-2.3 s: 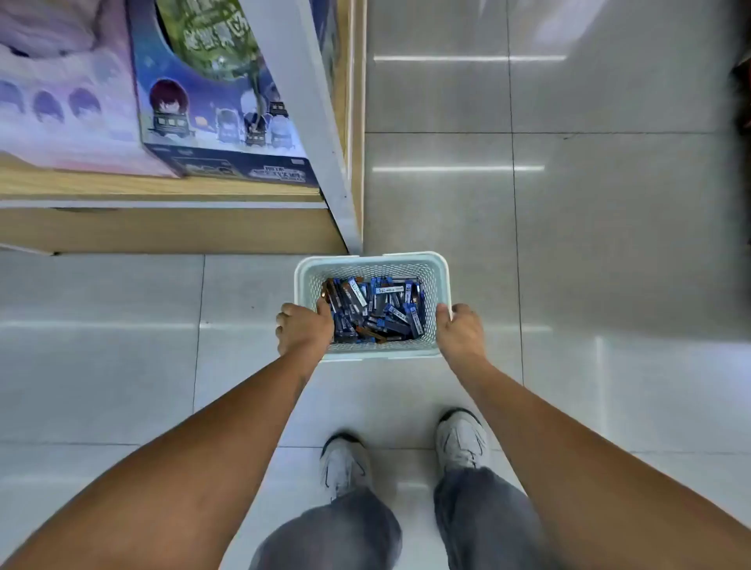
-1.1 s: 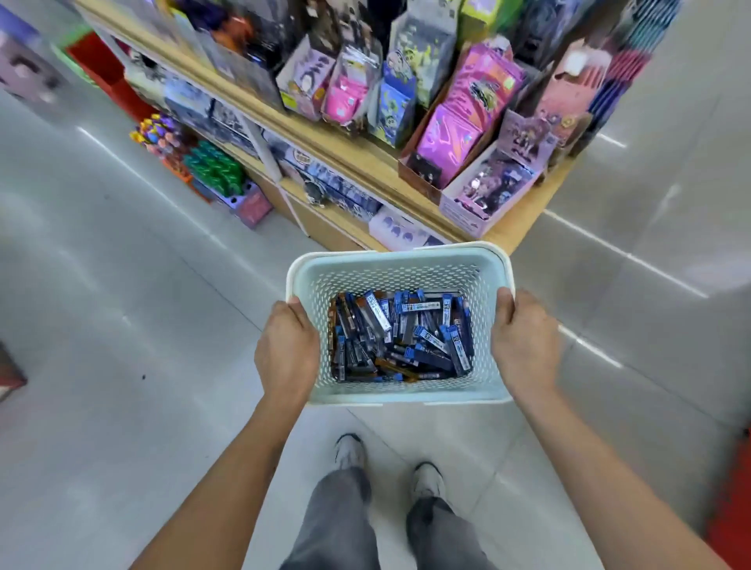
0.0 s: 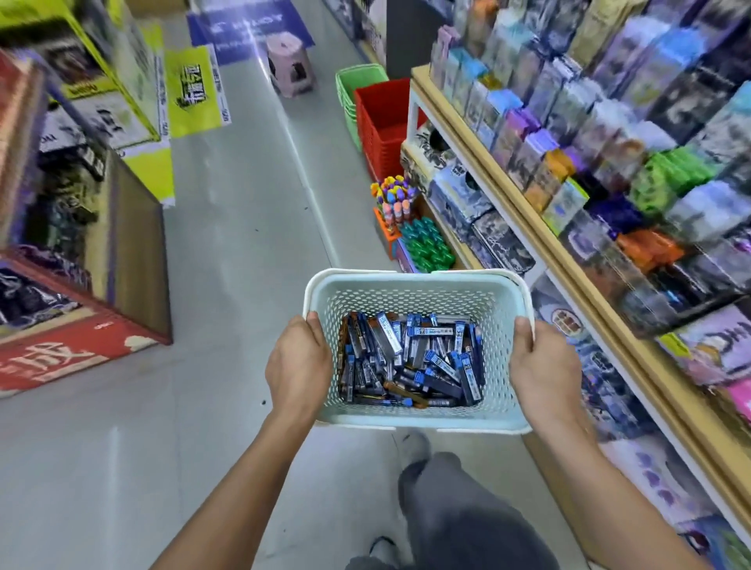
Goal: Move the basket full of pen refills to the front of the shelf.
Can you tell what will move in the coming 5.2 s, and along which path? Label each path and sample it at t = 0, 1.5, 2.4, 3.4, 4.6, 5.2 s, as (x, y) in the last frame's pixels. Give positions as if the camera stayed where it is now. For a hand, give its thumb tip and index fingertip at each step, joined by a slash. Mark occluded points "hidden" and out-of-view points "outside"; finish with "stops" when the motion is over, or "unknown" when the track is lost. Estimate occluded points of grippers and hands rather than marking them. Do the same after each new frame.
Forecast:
pale green plastic basket of refills: (418, 350) outside outside outside (338, 5) (345, 48)
left hand: (304, 303)/(308, 331) outside outside outside outside (343, 34)/(343, 37)
right hand: (518, 309)/(516, 343) outside outside outside (348, 8)/(346, 14) (355, 53)/(353, 58)

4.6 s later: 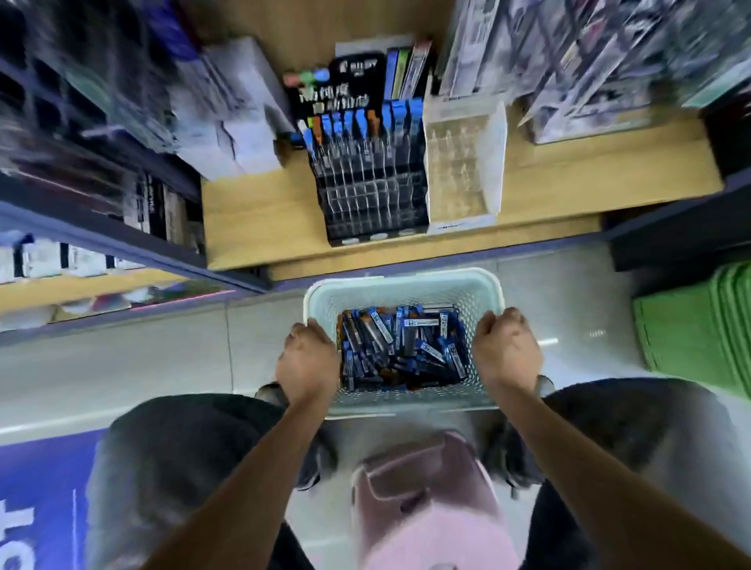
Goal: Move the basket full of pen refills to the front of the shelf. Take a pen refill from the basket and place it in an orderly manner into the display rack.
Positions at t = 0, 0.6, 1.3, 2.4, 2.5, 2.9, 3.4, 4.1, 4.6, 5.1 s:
left hand: (311, 321)/(310, 340) (345, 326)/(339, 325) (386, 327)/(386, 313) (386, 329)/(372, 313) (385, 330)/(376, 312) (395, 328)/(387, 314) (407, 317)/(396, 316) (407, 329)/(388, 313) (401, 341)/(399, 322) (400, 347)/(397, 337)
right hand: (492, 309)/(496, 323) (460, 308)/(467, 315) (435, 329)/(425, 314) (395, 329)/(401, 313) (392, 328)/(401, 311) (395, 323)/(401, 311) (398, 336)/(392, 322) (404, 332)/(405, 324) (406, 332)/(394, 309) (407, 335)/(389, 309)

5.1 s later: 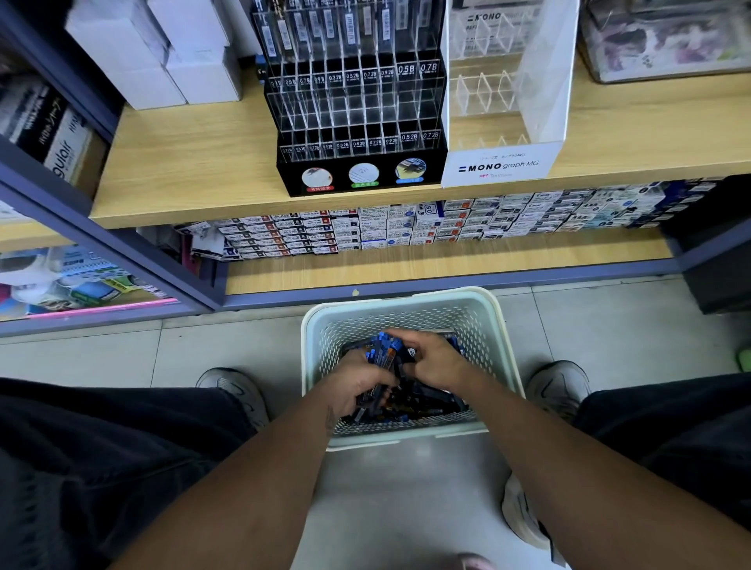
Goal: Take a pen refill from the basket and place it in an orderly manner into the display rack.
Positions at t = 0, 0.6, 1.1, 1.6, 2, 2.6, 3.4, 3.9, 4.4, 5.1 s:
bunch of blue-capped refill cases: (383, 358) (384, 358) (383, 358) (372, 353) (377, 352) (379, 351) (371, 257) (350, 77) outside outside
wide blue-capped refill case: hidden hidden hidden hidden hidden hidden (422, 274) (429, 89) (425, 41) (418, 116)
left hand: (394, 390)/(391, 375) (406, 377)/(402, 363) (405, 386)/(403, 366) (396, 351)/(380, 358) (401, 373)/(391, 358) (397, 374)/(386, 360) (412, 285)/(404, 272) (419, 139)/(407, 121) outside/(380, 20) outside/(381, 7)
right hand: (407, 374)/(381, 330) (411, 368)/(393, 328) (415, 369)/(398, 325) (430, 361)/(406, 336) (413, 365)/(385, 326) (409, 364)/(392, 326) (432, 264)/(426, 239) (423, 73)/(419, 39) outside (422, 105)/(412, 89)

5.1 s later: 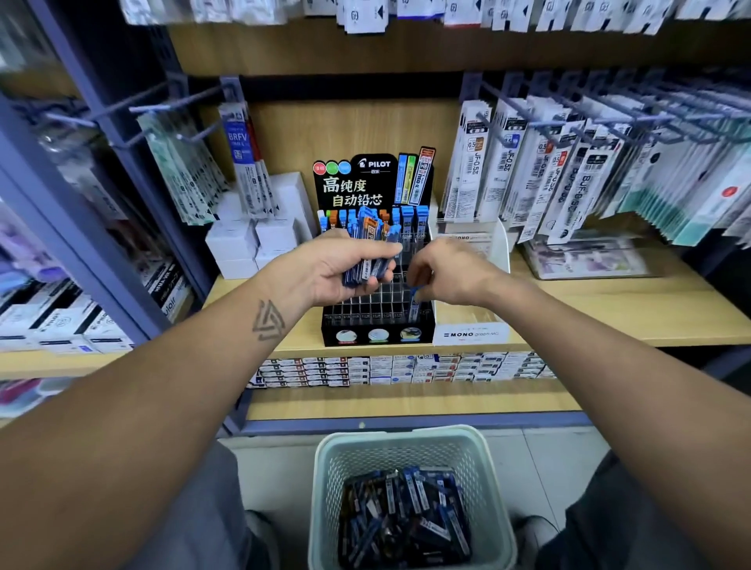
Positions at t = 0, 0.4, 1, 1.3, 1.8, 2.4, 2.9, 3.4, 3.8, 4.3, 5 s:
bunch of blue-capped refill cases: (370, 249) (378, 248) (366, 249) (328, 242) (280, 233) (283, 226) (291, 242) (300, 242) (287, 248) (280, 241) (308, 250)
slim blue-capped refill case: hidden (403, 246) (398, 258) (357, 260) (335, 295) (323, 309) stops
slim blue-capped refill case: hidden hidden hidden hidden hidden hidden (318, 244) (329, 259) (345, 267) (326, 300) (325, 304)
left hand: (403, 255)/(393, 260) (412, 262)/(405, 262) (398, 259)/(391, 261) (363, 253)/(344, 251) (315, 237)/(304, 239) (321, 233)/(312, 235) (329, 256)/(319, 254) (336, 261)/(335, 257) (313, 264)/(305, 262) (309, 257)/(307, 255) (345, 262)/(345, 264)
right hand: (416, 299)/(410, 289) (425, 257)/(414, 245) (418, 245)/(411, 234) (379, 248)/(383, 250) (344, 274)/(335, 271) (325, 294)/(318, 295) (337, 263)/(332, 255) (352, 250)/(345, 237) (355, 252)/(352, 241) (329, 290)/(323, 288) (337, 249)/(338, 234)

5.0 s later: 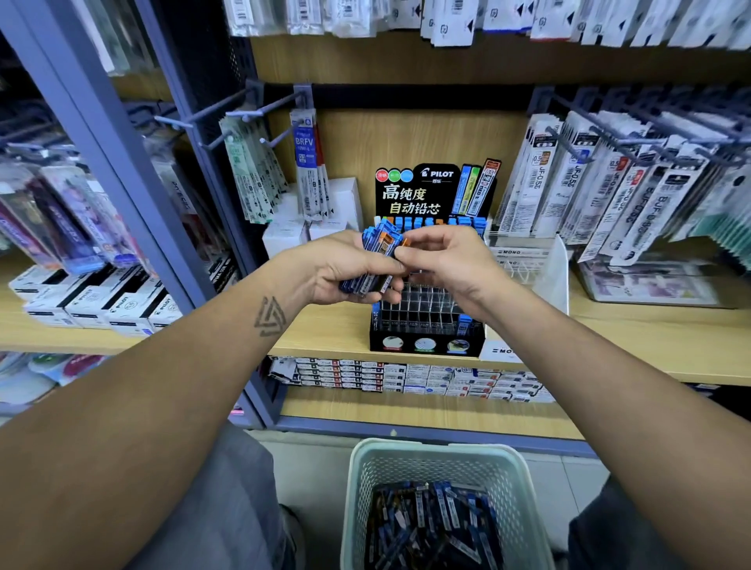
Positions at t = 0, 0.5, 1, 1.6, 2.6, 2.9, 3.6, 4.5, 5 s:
bunch of blue-capped refill cases: (372, 255) (395, 255) (375, 249) (415, 241) (421, 248) (417, 249) (419, 254) (424, 258) (427, 257)
slim orange-capped refill case: (386, 249) (430, 269) (444, 282) (462, 301) (467, 305) (464, 311) (454, 317) stops
wide blue-capped refill case: hidden hidden hidden hidden hidden hidden hidden (465, 266) (477, 307)
left hand: (407, 270)/(405, 272) (423, 272)/(420, 280) (404, 265)/(392, 260) (445, 255)/(438, 258) (450, 264)/(443, 269) (447, 265)/(441, 269) (446, 271)/(439, 273) (453, 274)/(450, 276) (454, 276)/(445, 282)
right hand: (400, 256)/(402, 242) (445, 253)/(445, 246) (460, 263)/(458, 256) (463, 281)/(462, 276) (470, 280)/(470, 276) (459, 293)/(456, 290) (455, 297)/(448, 297) (477, 264)/(474, 247) (479, 287)/(480, 285)

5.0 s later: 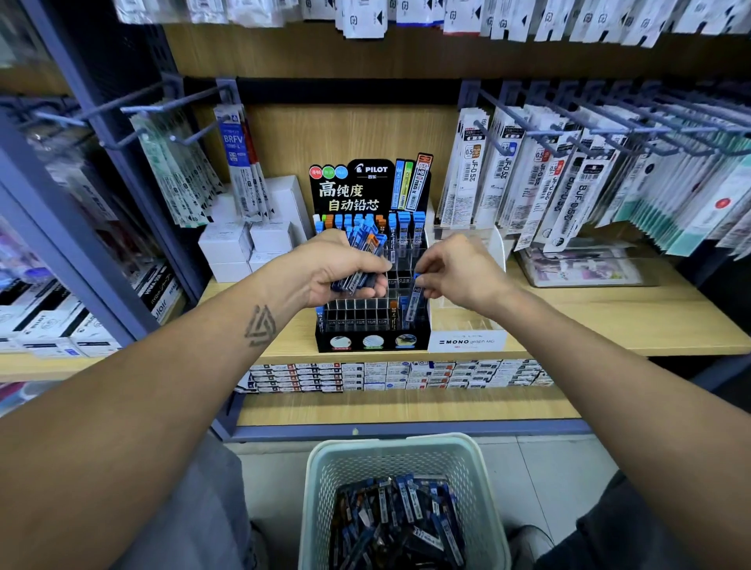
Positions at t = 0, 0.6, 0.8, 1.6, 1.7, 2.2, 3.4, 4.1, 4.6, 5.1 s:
bunch of blue-capped refill cases: (361, 255) (361, 256) (360, 256) (356, 261) (354, 262) (329, 250) (280, 248) (302, 253) (337, 250) (365, 248)
slim blue-capped refill case: hidden hidden hidden (387, 273) (390, 267) (380, 289) (330, 312) stops
wide orange-capped refill case: hidden hidden hidden hidden hidden hidden hidden (313, 261) (361, 258) (426, 282)
left hand: (389, 272)/(381, 279) (390, 275)/(382, 280) (388, 277)/(382, 282) (382, 282)/(379, 284) (379, 280)/(376, 284) (363, 260)/(353, 263) (322, 241)/(304, 255) (334, 220)/(328, 261) (371, 235)/(366, 263) (395, 247)/(383, 255)
right hand: (417, 282)/(417, 279) (410, 296)/(409, 293) (411, 298)/(410, 297) (407, 262)/(404, 250) (411, 262)/(404, 247) (388, 266)/(389, 261) (333, 288)/(330, 286) (344, 255)/(340, 239) (386, 245)/(386, 238) (435, 261)/(436, 257)

